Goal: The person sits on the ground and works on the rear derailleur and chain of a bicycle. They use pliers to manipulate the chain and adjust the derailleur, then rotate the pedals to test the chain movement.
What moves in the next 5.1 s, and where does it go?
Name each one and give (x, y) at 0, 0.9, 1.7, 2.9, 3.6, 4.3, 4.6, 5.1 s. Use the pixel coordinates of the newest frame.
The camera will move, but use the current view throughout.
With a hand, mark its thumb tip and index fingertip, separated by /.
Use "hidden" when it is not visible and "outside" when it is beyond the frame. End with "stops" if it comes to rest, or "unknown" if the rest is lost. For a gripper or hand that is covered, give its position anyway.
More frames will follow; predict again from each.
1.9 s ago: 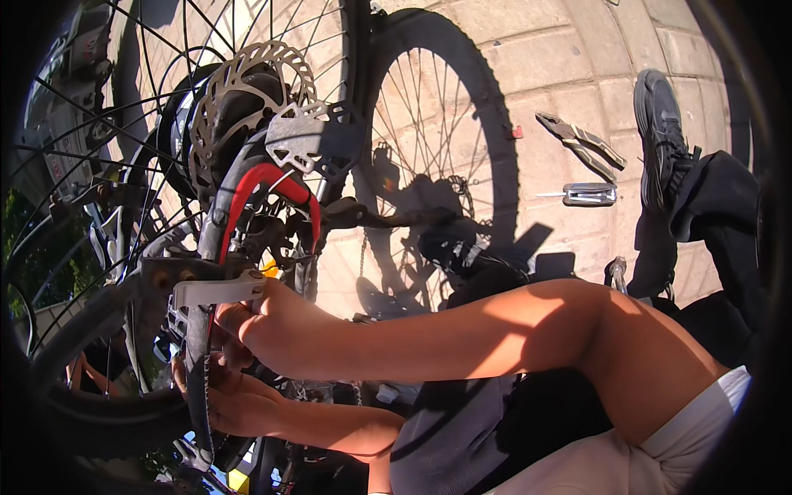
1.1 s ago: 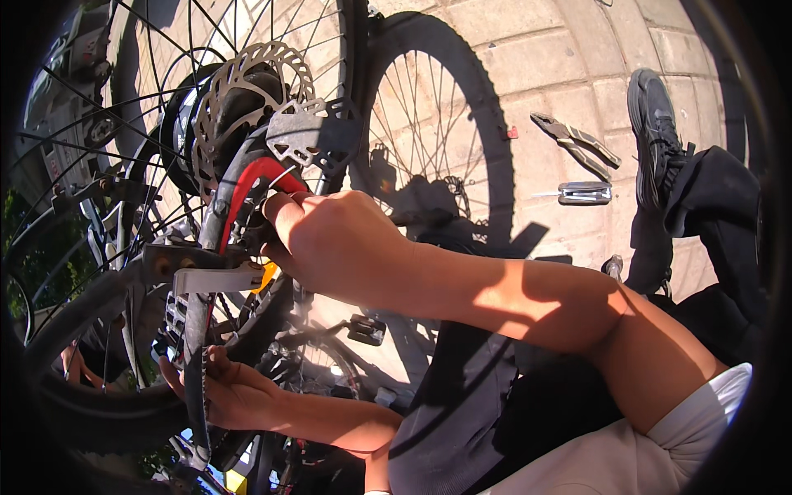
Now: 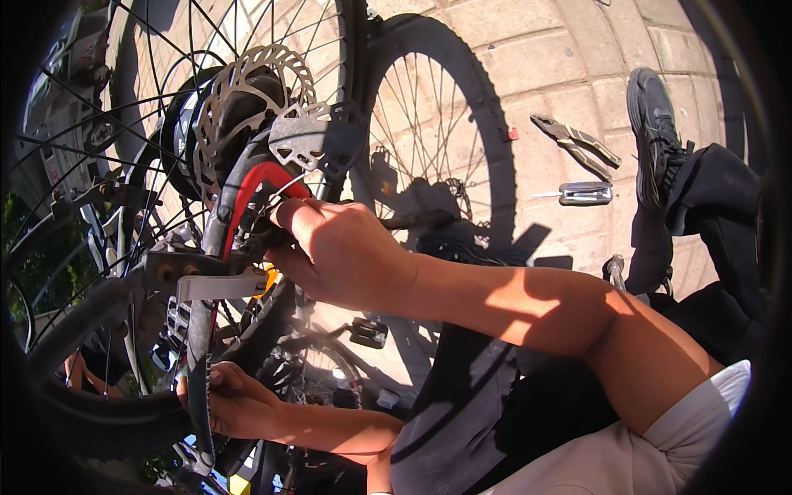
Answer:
long metal hex key: hidden (217, 343) (217, 336) (213, 333) (227, 340) (219, 362) (232, 366) (219, 360)
left hand: (190, 390)/(189, 369) (207, 400)/(188, 376) (215, 392)/(200, 367) (214, 392)/(208, 364) (223, 408)/(214, 348) (222, 420)/(229, 374) (234, 411)/(230, 372) (209, 395)/(222, 367)
right hand: (277, 258)/(285, 220) (275, 263)/(294, 238) (281, 256)/(289, 224) (280, 258)/(287, 221) (274, 261)/(303, 237) (214, 326)/(213, 323) (219, 323)/(221, 326) (223, 323)/(215, 322)

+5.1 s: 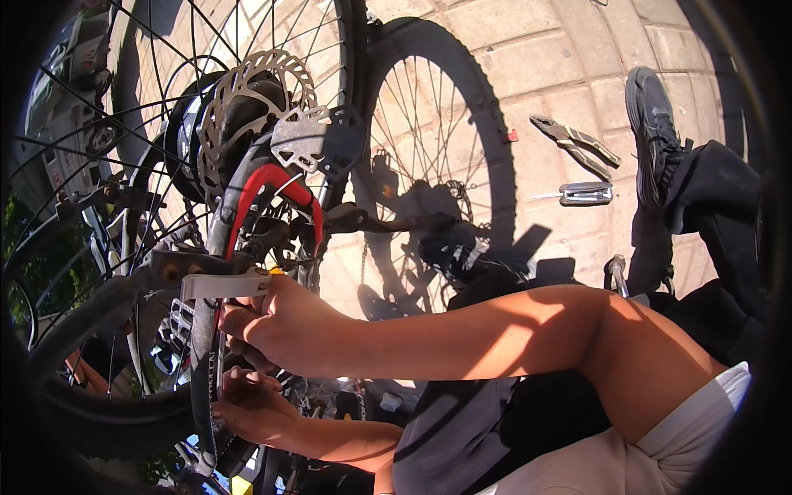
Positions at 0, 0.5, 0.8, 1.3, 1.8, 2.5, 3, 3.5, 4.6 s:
long metal hex key: (222, 361) (228, 358) (224, 360) (227, 360) (222, 358) (227, 361) (232, 355) (231, 348) (340, 366)
left hand: (211, 397)/(224, 369) (235, 384)/(223, 365) (231, 386)/(229, 366) (212, 404)/(211, 376) (234, 394)/(219, 368) (237, 391)/(216, 377) (234, 373)/(205, 360) (226, 391)/(220, 368) (348, 400)/(334, 357)
right hand: (226, 325)/(218, 324) (226, 312)/(233, 331) (228, 313)/(227, 327) (225, 313)/(233, 333) (226, 313)/(230, 329) (230, 318)/(230, 332) (235, 309)/(231, 323) (264, 319)/(234, 316) (318, 341)/(334, 359)

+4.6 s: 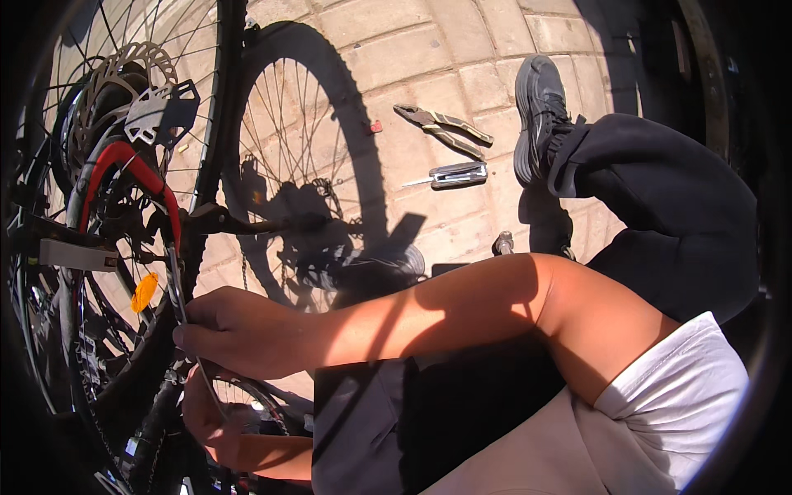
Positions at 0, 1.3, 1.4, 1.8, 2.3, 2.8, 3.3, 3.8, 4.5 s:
long metal hex key: (198, 359) (430, 232) stops
small dark bolt: hidden hidden hidden hidden hidden (356, 208) (331, 227) (335, 231) hidden
left hand: (232, 408)/(210, 363) (328, 249)/(323, 244) (328, 244)/(321, 237) (323, 227)/(316, 217) (328, 211)/(323, 216) (342, 212)/(331, 209) (324, 225)/(322, 216) (328, 236)/(334, 222) (326, 230)/(326, 226)
right hand: (178, 335)/(202, 359) (368, 179)/(368, 168) (378, 187)/(380, 175) (376, 210)/(375, 206) (373, 219)/(373, 214) (361, 213)/(363, 205) (340, 236)/(345, 225) (336, 231)/(345, 225) (341, 177)/(340, 168)

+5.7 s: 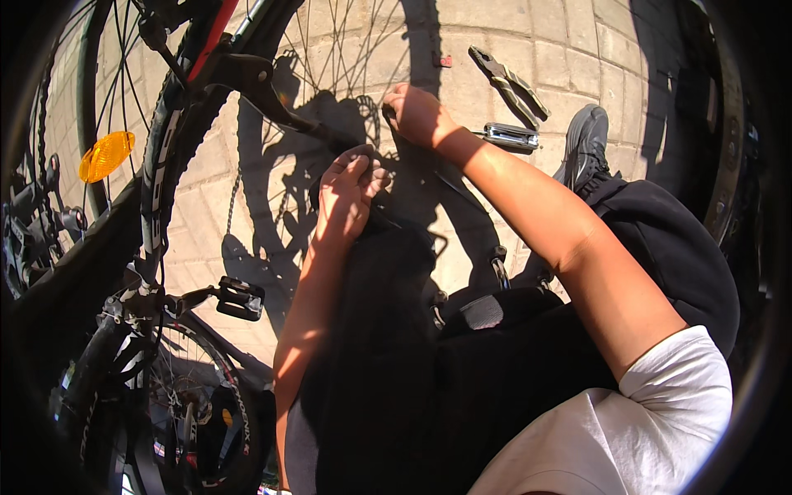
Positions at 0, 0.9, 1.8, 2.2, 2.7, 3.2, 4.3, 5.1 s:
small dark bolt: hidden (360, 159) (320, 168) (263, 169) (183, 150) (121, 70) (122, 81) (125, 86)
left hand: (361, 157)/(369, 150) (358, 168)/(364, 156) (311, 179)/(308, 169) (264, 182)/(258, 171) (169, 168)/(168, 126) (105, 92)/(121, 55) (98, 90)/(115, 68) (101, 91)/(121, 63)
right hand: (391, 112)/(390, 107) (370, 161)/(367, 152) (329, 175)/(324, 156) (296, 169)/(276, 158) (247, 78)/(236, 82) (217, 48)/(212, 55) (184, 68)/(188, 45) (191, 60)/(185, 42)

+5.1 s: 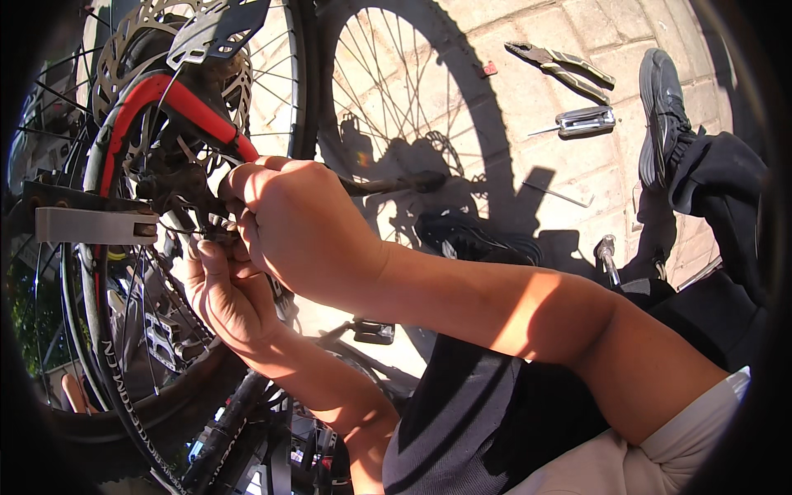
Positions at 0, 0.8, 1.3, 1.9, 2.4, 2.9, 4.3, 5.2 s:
long metal hex key: (557, 194) (557, 194) (544, 190) (531, 186) (384, 317) (238, 375) (187, 357) (181, 338)
small dark bolt: (218, 235) (219, 228) (213, 219) hidden hidden hidden hidden hidden
left hand: (201, 246)/(205, 222) (208, 235)/(198, 216) (209, 227)/(207, 214) (240, 197)/(232, 186) (236, 186)/(227, 156) (246, 408)/(271, 388) (184, 398)/(217, 364) (175, 378)/(226, 354)
right hand: (254, 213)/(242, 203) (251, 213)/(256, 197) (475, 166)/(474, 160) (550, 182)/(552, 178) (402, 248)/(420, 242) (223, 275)/(227, 283) (198, 240)/(194, 253) (187, 262)/(179, 267)

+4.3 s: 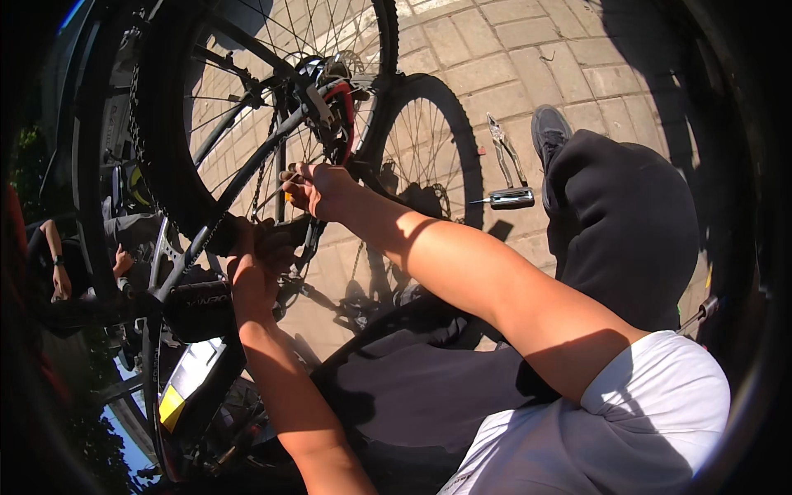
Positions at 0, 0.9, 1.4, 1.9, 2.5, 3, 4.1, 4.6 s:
long metal hex key: (271, 198) (290, 177) (313, 171) (308, 176) (299, 182) (309, 175) (271, 206) (289, 203)
left hand: (241, 224)/(267, 229) (227, 227)/(267, 238) (262, 223)/(263, 212) (246, 217)/(257, 210) (251, 228)/(247, 216) (251, 219)/(257, 215) (264, 211)/(301, 234) (288, 205)/(288, 195)
right hand: (296, 168)/(289, 173) (288, 171)/(281, 171) (287, 175)/(281, 177) (288, 172)/(283, 175) (292, 170)/(282, 172) (297, 169)/(289, 169) (324, 151)/(310, 153) (325, 144)/(312, 156)

